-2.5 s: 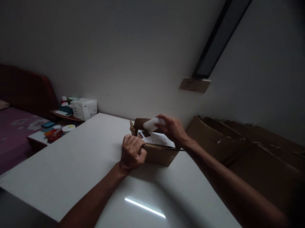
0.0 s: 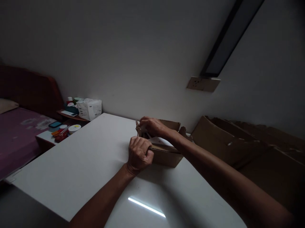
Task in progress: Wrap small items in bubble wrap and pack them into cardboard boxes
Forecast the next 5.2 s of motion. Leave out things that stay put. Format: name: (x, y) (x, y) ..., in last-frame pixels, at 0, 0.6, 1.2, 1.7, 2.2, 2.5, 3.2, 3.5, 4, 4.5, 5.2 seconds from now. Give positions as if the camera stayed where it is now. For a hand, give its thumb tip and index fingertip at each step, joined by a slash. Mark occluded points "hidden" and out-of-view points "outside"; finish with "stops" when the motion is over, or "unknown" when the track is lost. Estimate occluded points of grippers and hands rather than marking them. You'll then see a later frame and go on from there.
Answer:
small folded bubble wrap piece: (142, 129) (142, 129) (143, 128) (143, 129) (143, 128) (143, 128) (145, 125) (147, 123) (159, 125) (158, 129) (163, 130)
left hand: (147, 148)/(152, 148) (144, 147)/(149, 145) (143, 147)/(149, 145) (142, 146)/(148, 144) (142, 148)/(148, 145) (141, 148)/(147, 144) (140, 148)/(146, 144) (140, 148)/(146, 144) (140, 148)/(146, 144) (139, 147)/(145, 144) (139, 139)/(134, 127)
right hand: (148, 126)/(139, 127) (147, 127)/(139, 129) (149, 127)/(139, 128) (150, 127)/(140, 127) (148, 128)/(139, 128) (148, 129)/(139, 129) (147, 125)/(140, 123) (151, 119)/(146, 118) (163, 122)/(162, 123) (160, 127)/(157, 128) (199, 133)/(194, 128)

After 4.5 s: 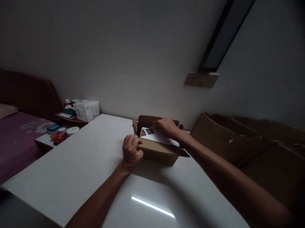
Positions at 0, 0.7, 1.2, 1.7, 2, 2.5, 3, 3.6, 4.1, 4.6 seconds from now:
open cardboard box holding a white package: (158, 146) (159, 143) (167, 146) (164, 150) (222, 202) outside (285, 201) (279, 200) stops
small folded bubble wrap piece: (155, 128) (159, 130) (159, 130) (159, 130) (159, 130) (159, 130) (159, 130) (159, 130) outside outside
left hand: (136, 148)/(142, 144) (136, 140)/(129, 128) (156, 146)/(150, 136) (146, 154)/(140, 142) (187, 191)/(179, 166) (239, 196)/(226, 180) (235, 197)/(229, 175) outside outside outside/(271, 225)
right hand: (157, 126)/(155, 128) (197, 131)/(191, 126) (187, 156)/(183, 147) (187, 164)/(182, 153) outside/(257, 223) outside outside outside outside outside

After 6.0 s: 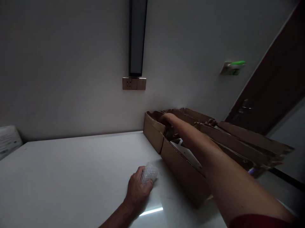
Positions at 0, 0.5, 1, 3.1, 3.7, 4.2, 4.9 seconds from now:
small folded bubble wrap piece: (149, 174) (150, 175) (149, 174) (152, 169) (133, 149) (135, 145) hidden
small rolled bubble wrap piece: hidden hidden hidden (178, 102) (122, 134) (102, 138) (102, 138)
square bubble wrap pouch: hidden hidden hidden hidden hidden (211, 139) (146, 140)
left hand: (150, 180)/(151, 173) (150, 181)/(151, 178) (150, 179)/(150, 178) (152, 168)/(150, 163) (138, 145)/(133, 140) (148, 158)/(142, 151) (153, 142)/(149, 141)

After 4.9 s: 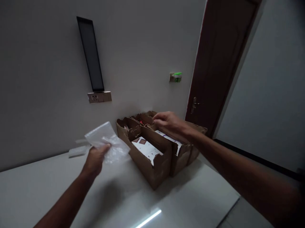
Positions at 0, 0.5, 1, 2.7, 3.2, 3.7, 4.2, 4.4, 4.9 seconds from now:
square bubble wrap pouch: (108, 143) (101, 152) stops
long bubble wrap sheet: hidden hidden (179, 121) (89, 150) stops
left hand: (110, 143)/(109, 143) (107, 165)/(103, 160) (111, 171)/(112, 163) (116, 170)/(118, 167) (115, 169)/(118, 167) (116, 169)/(119, 166) (117, 168)/(119, 166) (117, 167)/(119, 164) (115, 169)/(118, 167)

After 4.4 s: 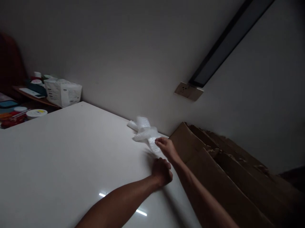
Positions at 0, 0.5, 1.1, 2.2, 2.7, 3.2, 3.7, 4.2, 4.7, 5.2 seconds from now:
open cardboard box holding a white package: (226, 190) (226, 190) (229, 203) (189, 199) (118, 151) (120, 136) (120, 137) (123, 134) (124, 136) (122, 134)
long bubble wrap sheet: (144, 134) (144, 134) (144, 134) (144, 134) (144, 134) (144, 134) (154, 134) (155, 152) (160, 172) (163, 172)
left hand: (170, 172)/(171, 169) (167, 171)/(170, 172) (217, 185)/(228, 189) outside/(157, 192) (101, 167)/(96, 152) (107, 155)/(103, 147) (107, 154)/(102, 144) (104, 153)/(102, 142) (103, 151)/(102, 140) (99, 146)/(99, 140)
right hand: (157, 141)/(156, 142) (174, 181)/(172, 174) (164, 188)/(163, 186) outside/(208, 212) (139, 188)/(141, 167) (142, 159)/(139, 153) (147, 143)/(146, 137) (154, 166)/(150, 156) (160, 181)/(159, 167) (136, 162)/(141, 146)

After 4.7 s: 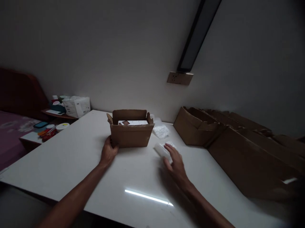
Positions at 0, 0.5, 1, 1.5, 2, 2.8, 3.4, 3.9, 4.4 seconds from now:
open cardboard box holding a white package: (131, 130) (129, 129) (129, 129) (128, 128) (138, 125) (143, 124) stops
long bubble wrap sheet: (165, 151) (167, 150) (165, 150) (161, 151) (154, 158) (146, 171) (142, 172) (146, 171) (146, 175)
left hand: (117, 143)/(114, 135) (114, 140)/(113, 136) (113, 141)/(112, 137) (121, 140)/(114, 134) (131, 137)/(125, 133) (138, 129)/(140, 118) (136, 129)/(141, 128) (143, 173)/(148, 170) (140, 198)/(145, 189)
right hand: (165, 156)/(163, 146) (144, 147)/(146, 134) (163, 151)/(163, 143) (160, 161)/(158, 155) (155, 173)/(151, 166) (151, 175)/(147, 167) (152, 174)/(148, 170) (153, 170)/(148, 168) (163, 158)/(159, 156)

